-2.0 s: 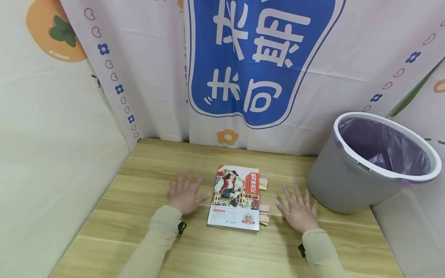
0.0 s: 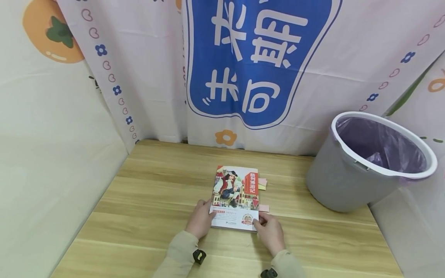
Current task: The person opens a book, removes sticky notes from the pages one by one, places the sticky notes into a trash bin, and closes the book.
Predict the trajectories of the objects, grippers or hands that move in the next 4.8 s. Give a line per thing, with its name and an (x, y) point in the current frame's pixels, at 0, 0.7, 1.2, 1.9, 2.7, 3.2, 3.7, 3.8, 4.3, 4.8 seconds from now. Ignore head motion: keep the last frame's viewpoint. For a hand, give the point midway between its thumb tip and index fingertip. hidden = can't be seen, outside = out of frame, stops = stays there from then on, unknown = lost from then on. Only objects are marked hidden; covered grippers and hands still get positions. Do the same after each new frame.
illustrated paperback book: (235, 198) (237, 196) (237, 195) (232, 194) (218, 195) stops
left hand: (207, 204) (210, 205) (211, 205) (201, 196) (165, 178) (177, 185) (188, 199) (190, 200) (209, 202) (217, 205)
right hand: (249, 216) (252, 213) (250, 212) (228, 205) (198, 214) (199, 220) (200, 220) (202, 219) (227, 194) (233, 197)

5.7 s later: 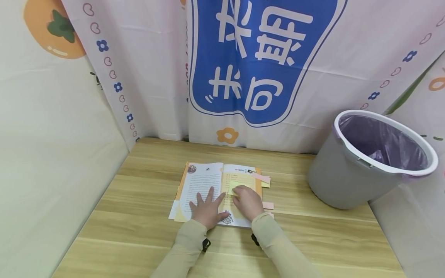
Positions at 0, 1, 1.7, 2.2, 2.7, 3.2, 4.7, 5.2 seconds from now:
yellow square sticky note: (237, 188) (237, 187) (245, 178) (258, 169) (299, 146) (377, 119) hidden hidden
right hand: (227, 194) (234, 188) (243, 178) (259, 169) (303, 147) (385, 118) (363, 138) (368, 128)

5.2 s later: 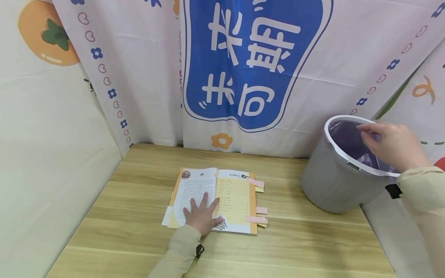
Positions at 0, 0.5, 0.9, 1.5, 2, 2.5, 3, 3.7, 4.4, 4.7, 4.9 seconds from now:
pink sticky note strip: (255, 182) (255, 182) (255, 182) (255, 182) (255, 182) (255, 182) (253, 180) (253, 180) (265, 168) (276, 162) (284, 159)
left hand: (215, 208) (215, 208) (215, 210) (220, 213) stops
right hand: (355, 132) (333, 144) (302, 164) (275, 182) (261, 186) (254, 186) (251, 186) (251, 182) (261, 170) (276, 163) (288, 161)

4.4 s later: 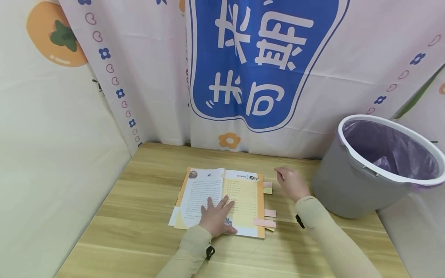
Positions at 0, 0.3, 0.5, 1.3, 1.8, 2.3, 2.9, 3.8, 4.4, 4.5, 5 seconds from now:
pink sticky note strip: (274, 170) (286, 164) (294, 162) (372, 142) (388, 140) hidden hidden hidden hidden hidden hidden
right hand: (270, 171) (285, 165) (298, 163) (379, 143) (395, 145) (381, 147) (367, 147) (287, 199) (272, 216) (270, 218) (263, 222)

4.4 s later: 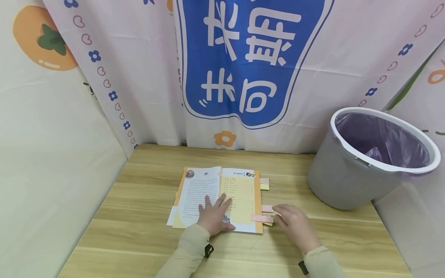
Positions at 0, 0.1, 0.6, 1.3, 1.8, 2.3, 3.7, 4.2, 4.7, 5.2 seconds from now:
pink sticky note strip: (262, 219) (262, 219) (261, 218) (260, 218) (260, 218) (261, 217) (287, 199) (349, 172) (398, 131) (394, 121)
right hand: (268, 212) (266, 214) (260, 219) (256, 219) (255, 219) (256, 219) (286, 204) (350, 179) (403, 139) (397, 125)

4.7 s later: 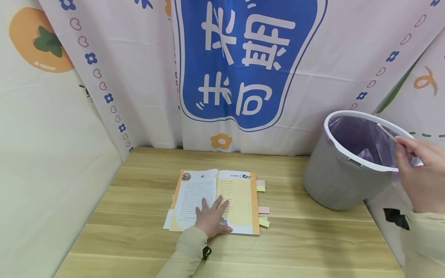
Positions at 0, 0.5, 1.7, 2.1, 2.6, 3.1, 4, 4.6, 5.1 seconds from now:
pink sticky note strip: (387, 133) (384, 123) hidden hidden hidden hidden hidden hidden hidden
right hand: (392, 139) (387, 127) (367, 131) (349, 145) (299, 184) (270, 213) (253, 225) (249, 225) (249, 221)

